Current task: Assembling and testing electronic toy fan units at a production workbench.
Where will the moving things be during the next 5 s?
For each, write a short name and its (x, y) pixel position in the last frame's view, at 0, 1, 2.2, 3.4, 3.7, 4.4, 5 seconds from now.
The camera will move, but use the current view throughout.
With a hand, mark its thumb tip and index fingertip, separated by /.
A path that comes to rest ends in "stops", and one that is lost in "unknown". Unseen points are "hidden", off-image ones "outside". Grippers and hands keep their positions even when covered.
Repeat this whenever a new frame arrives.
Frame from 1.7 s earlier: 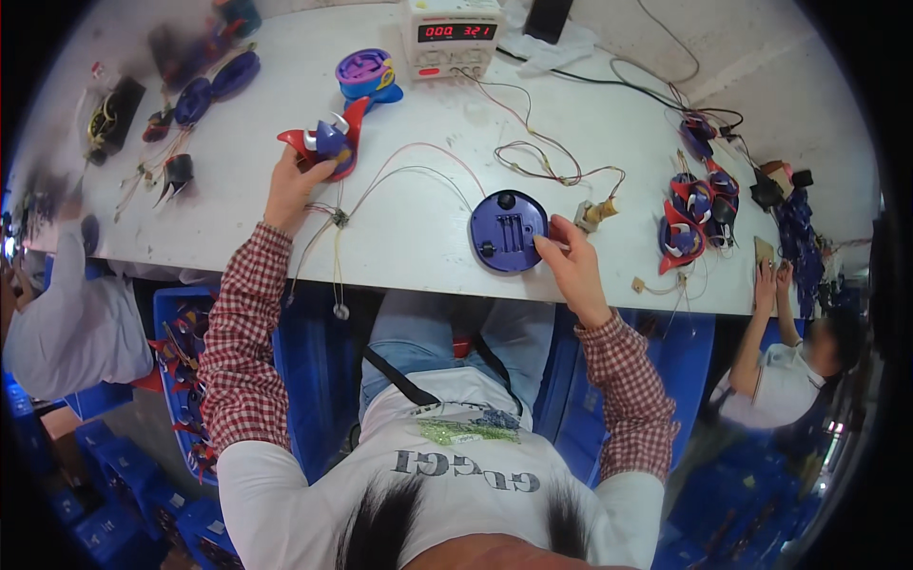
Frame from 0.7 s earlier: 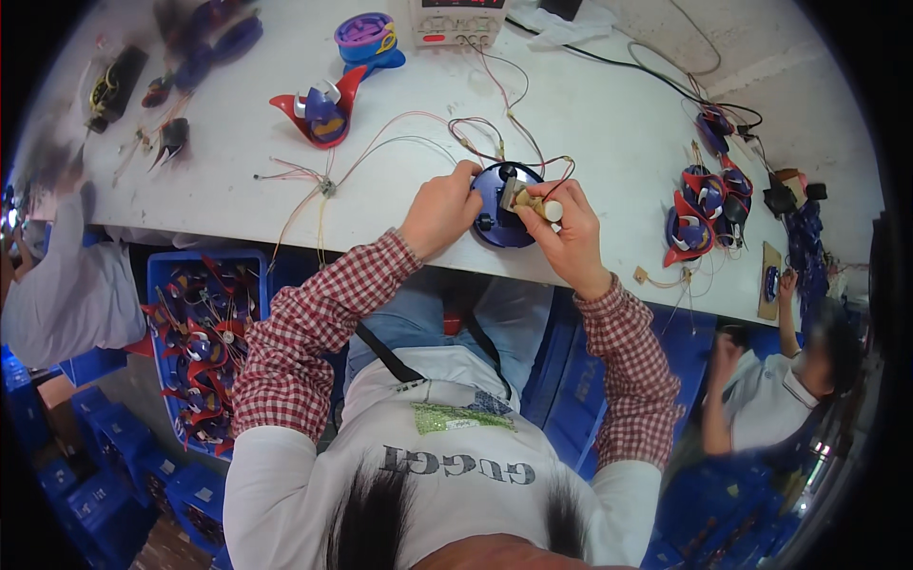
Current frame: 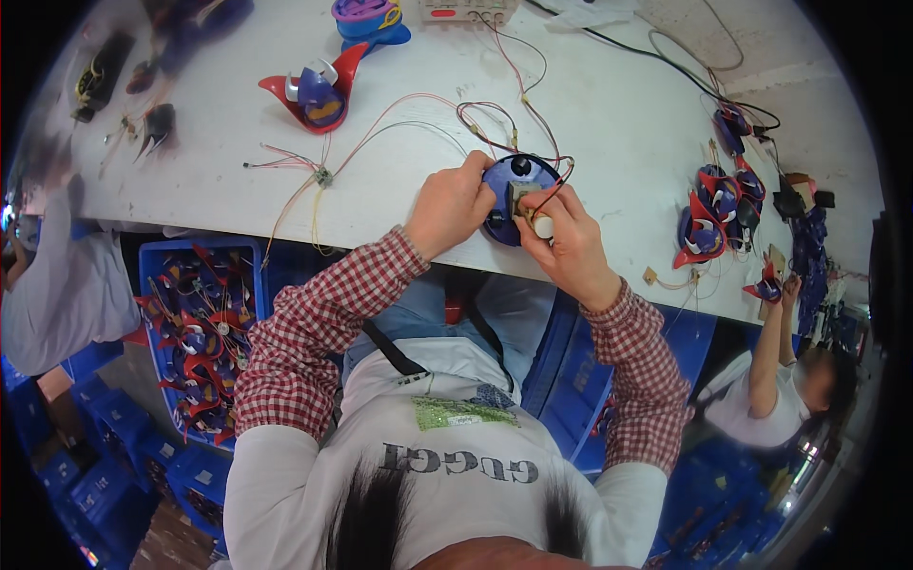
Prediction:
small circuit board with wire harness: (322, 177) (322, 177) (339, 174) (349, 163) (353, 164) (361, 159) (353, 162)
left hand: (488, 188)/(486, 168) (323, 288)/(303, 258) (326, 286)/(333, 285) (357, 164)/(355, 163) (353, 164)/(354, 159) (353, 259)/(350, 245) (363, 265)/(369, 249)
right hand: (527, 227)/(529, 205) (377, 299)/(378, 256) (348, 281)/(348, 277) (370, 250)/(374, 255) (371, 250)/(372, 256) (383, 248)/(376, 248) (401, 258)/(390, 242)

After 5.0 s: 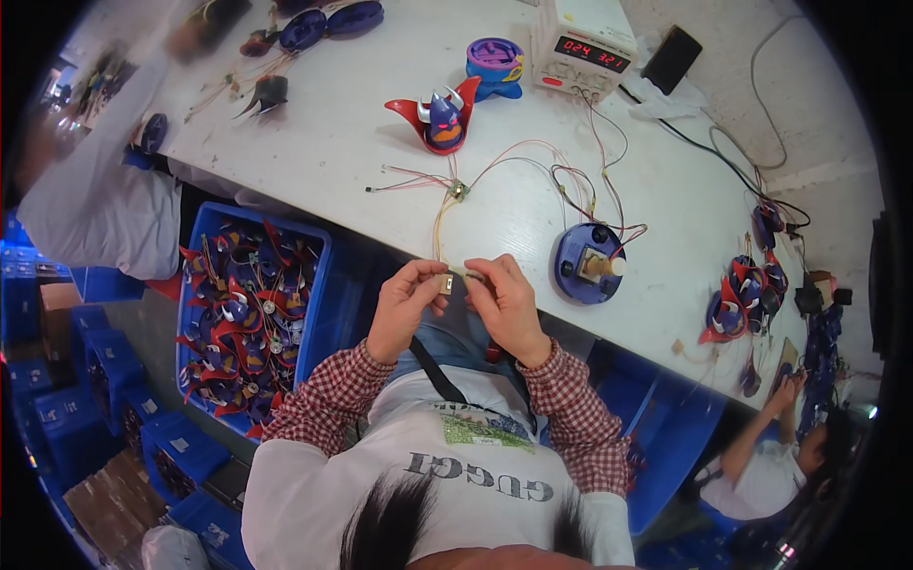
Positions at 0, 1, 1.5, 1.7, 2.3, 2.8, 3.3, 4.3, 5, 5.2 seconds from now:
purple toy head with red collar: (441, 118) (441, 118) (441, 118) (441, 118) (441, 118) (441, 118) (441, 118) (441, 118) (457, 103) (453, 106)
wired test probe with wooden handle: (601, 265) (601, 265) (601, 265) (601, 265) (601, 265) (601, 265) (595, 266) (652, 275) stops
right hand: (475, 284)/(468, 268) (457, 293)/(458, 281) (462, 287)/(463, 276) (461, 287)/(461, 277) (468, 283)/(464, 274) (519, 301)/(528, 272) (583, 279)/(608, 247) (663, 268)/(668, 262) (476, 189)/(478, 166) (479, 188)/(480, 169)

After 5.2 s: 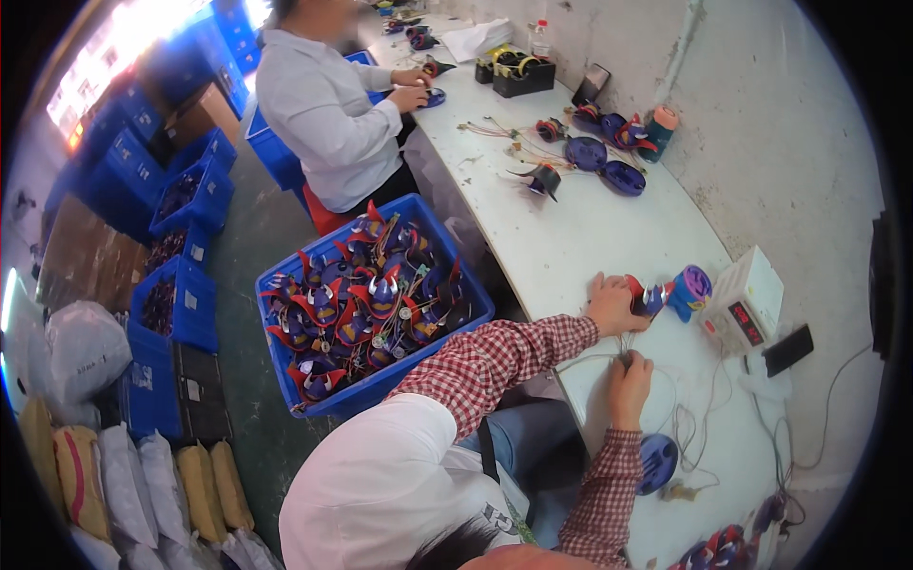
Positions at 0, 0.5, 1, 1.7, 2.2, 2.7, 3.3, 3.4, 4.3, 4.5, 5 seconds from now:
purple toy head with red collar: (646, 298) (650, 332) (676, 451) (646, 414) (313, 217) hidden hidden hidden hidden hidden hidden
round purple battery base: (653, 463) (653, 463) (640, 468) (637, 450) (315, 238) hidden hidden hidden hidden hidden hidden
small circuit board with wire harness: (625, 358) (655, 393) (678, 469) hidden hidden hidden hidden hidden hidden hidden hidden
purple toy head with red collar: (698, 559) (698, 559) (698, 559) (698, 559) (698, 559) (698, 559) (698, 559) (698, 559) (616, 548) (630, 433) (640, 342)
round purple battery base: hidden hidden hidden hidden hidden hidden hidden hidden outside (647, 523) (643, 443)
small circuit board with wire harness: hidden hidden hidden hidden hidden hidden hidden hidden (587, 556) (573, 450) (587, 373)
left hand: (645, 325)/(629, 303) (633, 358)/(644, 339) (639, 465)/(652, 446) (627, 454)/(648, 413) (320, 239)/(319, 220) (335, 265)/(322, 256) (653, 536)/(680, 530) outside/(713, 564) (591, 543)/(655, 543) (605, 431)/(656, 428) (628, 343)/(650, 349)
right hand: (619, 365)/(628, 352) (636, 399)/(644, 389) (661, 469)/(673, 459) (652, 445)/(668, 432) (572, 438)/(579, 424) (555, 463)/(565, 453) outside outside outside (653, 549)/(648, 546) (643, 484)/(642, 482)

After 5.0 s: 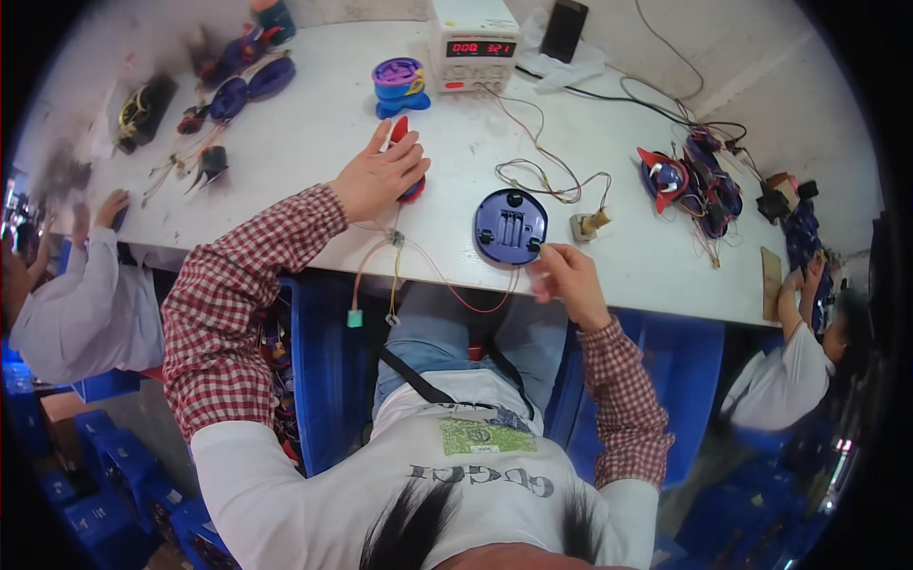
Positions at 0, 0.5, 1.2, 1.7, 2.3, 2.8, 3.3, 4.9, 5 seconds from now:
wired test probe with wooden handle: (589, 222) (592, 208) (521, 222) stops
purple toy head with red collar: (404, 168) (389, 179) stops
small circuit board with wire harness: (395, 238) hidden hidden hidden (397, 260) (394, 247) (396, 256) (382, 250) (382, 250)
left hand: (398, 180)/(420, 162) (488, 212)/(478, 192) (480, 213)/(479, 202) (484, 210)/(482, 196) (389, 262)/(389, 247) (399, 248)/(397, 238) (374, 322)/(368, 296) (376, 328)/(380, 321) (370, 325)/(369, 314)
right hand: (553, 252)/(553, 250) (592, 209)/(596, 195) (516, 230)/(524, 214) (508, 230)/(514, 206) (432, 327)/(435, 287) (399, 313)/(398, 303) (428, 333)/(425, 335) stops

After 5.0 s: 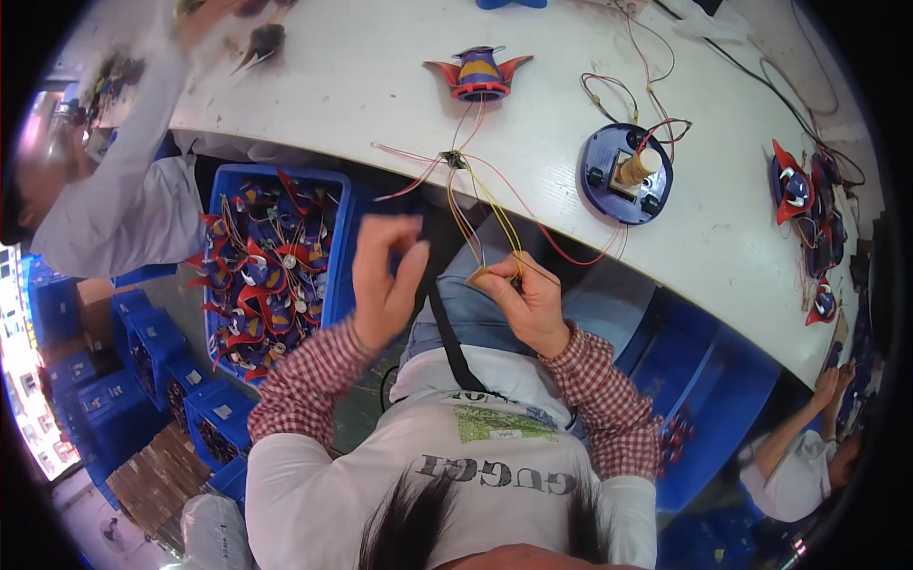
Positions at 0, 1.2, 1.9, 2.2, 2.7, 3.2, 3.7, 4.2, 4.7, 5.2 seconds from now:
purple toy head with red collar: (479, 74) (479, 74) (502, 66) (483, 72) (477, 77) stops
small circuit board with wire harness: (454, 160) (468, 159) (462, 150) (446, 143) (446, 141) (448, 145) (451, 147) (454, 147) (454, 149) (460, 173)
left hand: (417, 251)/(419, 236) (461, 164)/(463, 154) (504, 77)/(447, 38) (482, 97)/(437, 37) (473, 269)/(467, 252) (466, 246)/(466, 252) (475, 251)/(476, 260) (478, 250)/(478, 261) (481, 250)/(478, 260) (591, 231)/(598, 127)
right hand: (484, 277)/(489, 275) (481, 274)/(486, 276) (480, 265)/(485, 268) (486, 248)/(492, 249) (486, 250)/(493, 251) (494, 272)/(495, 263) (491, 270)/(492, 262) (497, 267)/(496, 260) (494, 266)/(494, 260) (559, 343)/(557, 303)

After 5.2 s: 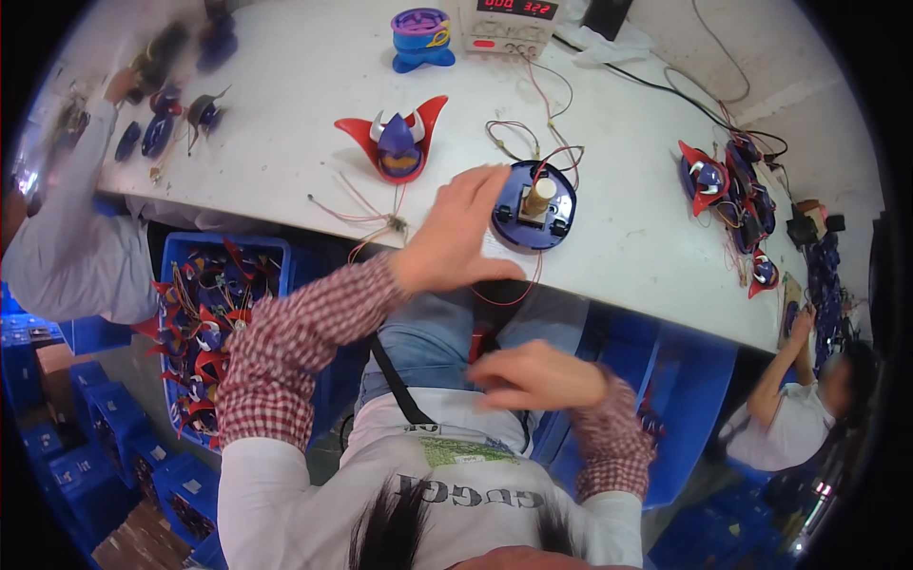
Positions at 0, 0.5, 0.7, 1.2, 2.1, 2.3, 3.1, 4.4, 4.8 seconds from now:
wired test probe with wooden handle: (538, 199) (548, 212) (629, 197) (636, 206) stops
purple toy head with red collar: (397, 144) (397, 144) (397, 144) (405, 144) (549, 190) (550, 186) (215, 55) (280, 9) (280, 9)
round purple battery base: (534, 205) (550, 191) (550, 203) (539, 201) (556, 221) (562, 201) hidden hidden hidden
purple toy head with red collar: (703, 178) (703, 178) (703, 178) (703, 178) (703, 178) (703, 178) (703, 178) (695, 179) (720, 91)
round purple battery base: hidden hidden hidden hidden hidden hidden hidden (715, 214) (691, 205)
left hand: (515, 263)/(511, 170) (544, 247)/(539, 157) (549, 243)/(544, 158) (409, 172)/(368, 142) (547, 230)/(524, 182) (540, 223)/(522, 162) (218, 63)/(226, 38) (679, 199)/(691, 154) (693, 88)/(727, 76)
right hand: (501, 369)/(494, 333) (535, 210)/(546, 191) (624, 189)/(632, 182) (506, 245)/(518, 200) (574, 188)/(575, 175) (565, 182)/(574, 158) (399, 196)/(404, 172) (703, 205)/(707, 211) (711, 231)/(711, 218)

